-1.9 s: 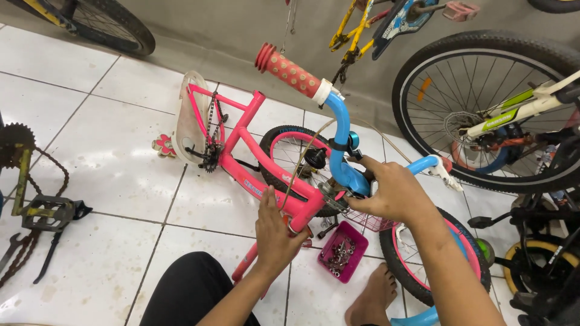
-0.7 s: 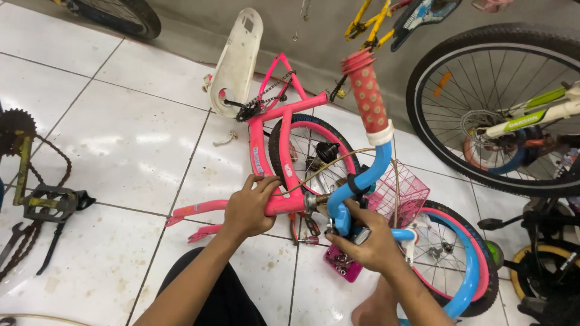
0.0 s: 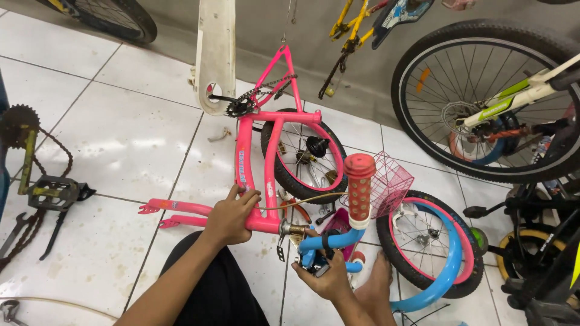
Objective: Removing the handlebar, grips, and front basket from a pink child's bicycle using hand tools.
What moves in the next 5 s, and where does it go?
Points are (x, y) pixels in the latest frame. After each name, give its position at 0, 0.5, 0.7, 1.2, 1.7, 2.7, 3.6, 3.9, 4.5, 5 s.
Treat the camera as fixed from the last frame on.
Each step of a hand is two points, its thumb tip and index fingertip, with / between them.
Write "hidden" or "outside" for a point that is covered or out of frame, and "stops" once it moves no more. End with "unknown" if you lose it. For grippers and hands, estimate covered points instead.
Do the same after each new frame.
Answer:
pink child's bicycle frame with blue handlebar: (258, 172) (257, 162) (256, 157) (260, 150) (261, 151) (265, 156) stops
left hand: (241, 222)/(257, 197) (235, 205)/(252, 186) (233, 198)/(251, 179) (262, 219)/(248, 204) (284, 218)/(292, 212) (290, 243)/(290, 251) (287, 238)/(269, 259) (326, 229)/(326, 202) (316, 230)/(317, 198) (315, 238)/(315, 199)
right hand: (296, 266)/(305, 236) (278, 249)/(286, 236) (271, 241)/(281, 230) (270, 236)/(289, 223) (307, 270)/(306, 242) (300, 245)/(302, 257) (310, 227)/(316, 214) (316, 234)/(318, 214) (328, 235)/(323, 215) (324, 237)/(317, 219)

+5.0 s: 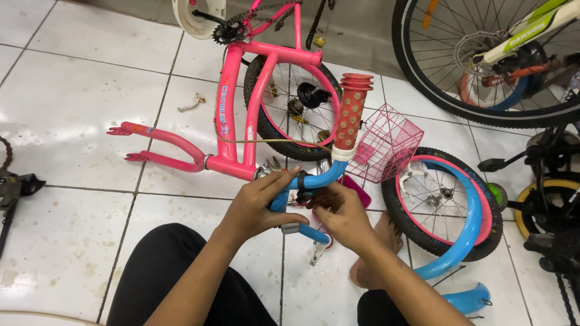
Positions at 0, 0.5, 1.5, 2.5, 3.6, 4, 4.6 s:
pink child's bicycle frame with blue handlebar: (238, 116) (240, 103) (244, 103) (237, 99) stops
white brake lever: (343, 154) (344, 144) (369, 143) (356, 155) (350, 154) (343, 157) (348, 156)
left hand: (305, 215)/(301, 168) (285, 188)/(294, 168) (331, 175)/(356, 135) (356, 191)/(334, 117) (318, 181)/(339, 126) (323, 191)/(337, 123) (332, 191)/(339, 128)
right hand: (318, 211)/(308, 191) (348, 168)/(340, 157) (357, 190)/(342, 174) (338, 208)/(334, 202) (330, 212)/(319, 198) (323, 214)/(336, 210) (326, 211)/(327, 198)

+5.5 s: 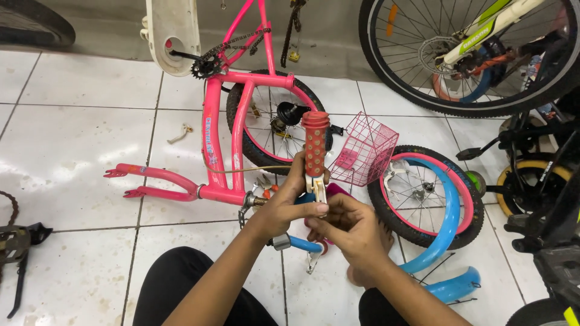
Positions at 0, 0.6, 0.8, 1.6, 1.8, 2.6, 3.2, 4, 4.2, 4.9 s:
pink child's bicycle frame with blue handlebar: (224, 143) (218, 149) (224, 152) (228, 149) (230, 150) (227, 151) (225, 151) (229, 163) (238, 161) (230, 156)
white brake lever: (318, 191) (318, 181) (312, 185) (314, 179) (314, 179) (317, 179) (316, 176) (316, 178) (324, 176) (321, 179)
left hand: (320, 207)/(321, 148) (331, 207)/(320, 146) (325, 205)/(319, 145) (321, 197)/(317, 140) (325, 197)/(318, 142) (325, 198)/(317, 142) (328, 195)/(319, 140) (329, 192)/(315, 137) (338, 194)/(323, 139) (340, 199)/(315, 143)
right hand: (314, 224)/(315, 211) (310, 214)/(311, 203) (318, 208)/(310, 197) (309, 209)/(304, 206) (306, 210)/(311, 203) (311, 211)/(310, 203) (306, 211)/(311, 199) (311, 203)/(311, 198) (316, 201)/(316, 192) (325, 209)/(323, 198)

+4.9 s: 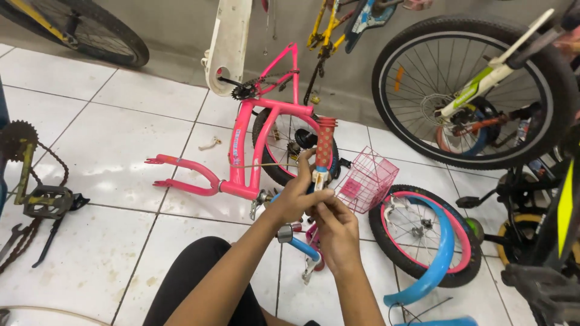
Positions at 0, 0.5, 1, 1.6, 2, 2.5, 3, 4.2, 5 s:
pink child's bicycle frame with blue handlebar: (248, 149) (239, 143) (241, 144) (258, 141) (254, 139) (246, 141) stops
white brake lever: (319, 180) (312, 186) (304, 181) (298, 184) (304, 193) (302, 198) (307, 202) (319, 199) (324, 198)
left hand: (331, 194)/(317, 150) (319, 202)/(309, 151) (299, 198)/(309, 151) (301, 191)/(298, 173) (297, 197)/(303, 183) (296, 191)/(305, 185) (303, 193)/(308, 185) (303, 193)/(309, 184) (307, 192)/(313, 185)
right hand: (320, 207)/(319, 199) (319, 214)/(312, 203) (326, 217)/(327, 208) (329, 237)/(334, 228) (318, 223)/(326, 205) (305, 208)/(306, 190) (308, 216)/(308, 201) (315, 199)/(320, 182) (322, 199)/(322, 181)

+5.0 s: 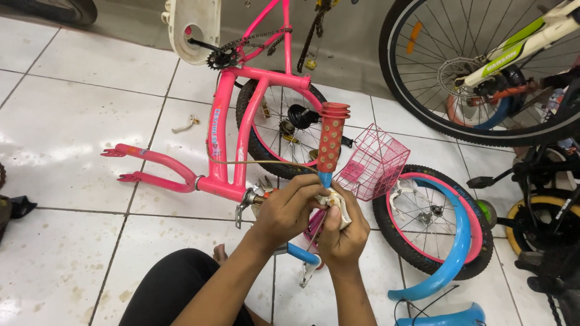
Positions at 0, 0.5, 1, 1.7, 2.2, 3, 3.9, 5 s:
white brake lever: (337, 206) (339, 207) (331, 207) (314, 205) (314, 202) stops
left hand: (314, 197)/(324, 190) (320, 203)/(329, 191) (316, 207)/(326, 191) (305, 202)/(313, 193) (303, 229)/(315, 196) (307, 210)/(316, 193) (309, 212)/(313, 191) (310, 221)/(315, 199)
right hand: (334, 207)/(332, 183) (334, 219)/(340, 185) (343, 217)/(341, 208) (315, 214)/(320, 206) (316, 215)/(320, 204) (314, 215)/(319, 202) (322, 208)/(322, 199) (323, 208)/(319, 203)

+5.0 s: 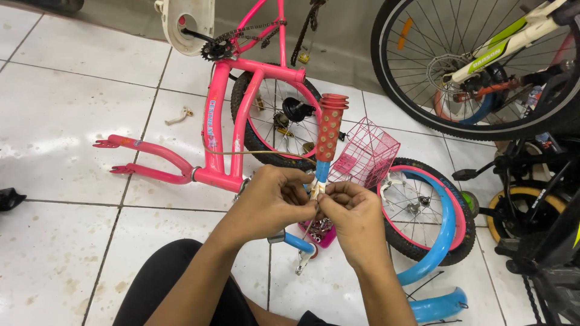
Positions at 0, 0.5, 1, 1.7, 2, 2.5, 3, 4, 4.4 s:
pink child's bicycle frame with blue handlebar: (226, 124) (227, 124) (233, 126) (230, 122) (221, 118) (218, 113) (224, 111) (248, 109) (244, 102)
white brake lever: (316, 191) (314, 196) (310, 193) (310, 193) (309, 189) (308, 186) (305, 184) (313, 168) (318, 166)
left hand: (312, 211)/(317, 190) (314, 191)/(317, 186) (322, 209)/(318, 165) (298, 209)/(316, 173) (317, 206)/(319, 176) (313, 198)/(312, 177) (309, 195)/(311, 173) (315, 171)/(306, 180) (319, 170)/(315, 176)
right hand: (323, 199)/(319, 194) (325, 202)/(323, 193) (334, 197)/(323, 196) (297, 224)/(288, 220) (284, 216)/(275, 213) (297, 212)/(291, 211) (302, 210)/(295, 208) (315, 147)/(307, 142) (298, 151)/(297, 144)

